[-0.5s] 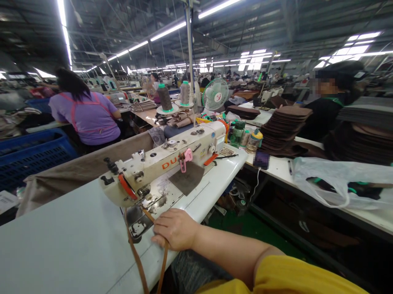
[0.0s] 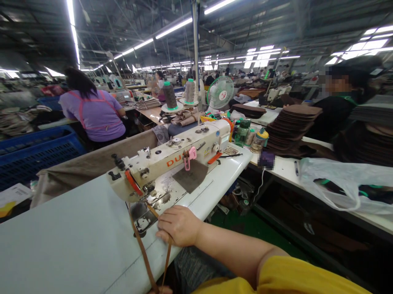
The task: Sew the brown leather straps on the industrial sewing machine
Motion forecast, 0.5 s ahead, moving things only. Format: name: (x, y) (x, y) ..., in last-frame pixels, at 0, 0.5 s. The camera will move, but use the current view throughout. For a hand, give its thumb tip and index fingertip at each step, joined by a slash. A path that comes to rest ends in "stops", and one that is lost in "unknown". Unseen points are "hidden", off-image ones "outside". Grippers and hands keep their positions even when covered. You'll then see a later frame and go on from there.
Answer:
brown leather strap: (146, 260) (152, 271)

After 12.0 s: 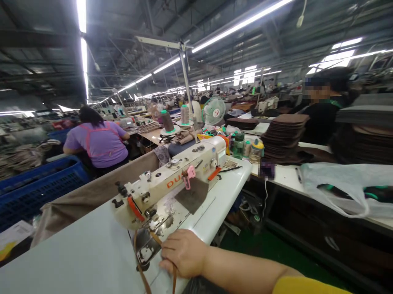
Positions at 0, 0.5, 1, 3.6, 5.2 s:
brown leather strap: (144, 279) (146, 290) outside outside outside
right hand: (157, 268)/(168, 258) (156, 271)/(166, 258) (157, 261)/(156, 256) (157, 267)/(161, 259) (157, 262)/(156, 256)

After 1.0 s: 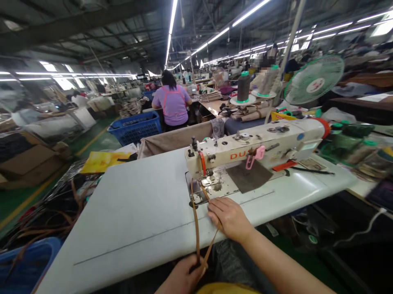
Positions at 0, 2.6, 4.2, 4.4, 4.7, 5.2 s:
brown leather strap: (198, 238) (198, 236) (196, 244) (196, 245) (194, 243) (191, 243)
left hand: (206, 266)/(206, 270) (206, 264)/(206, 270) (204, 270)/(204, 279) unknown

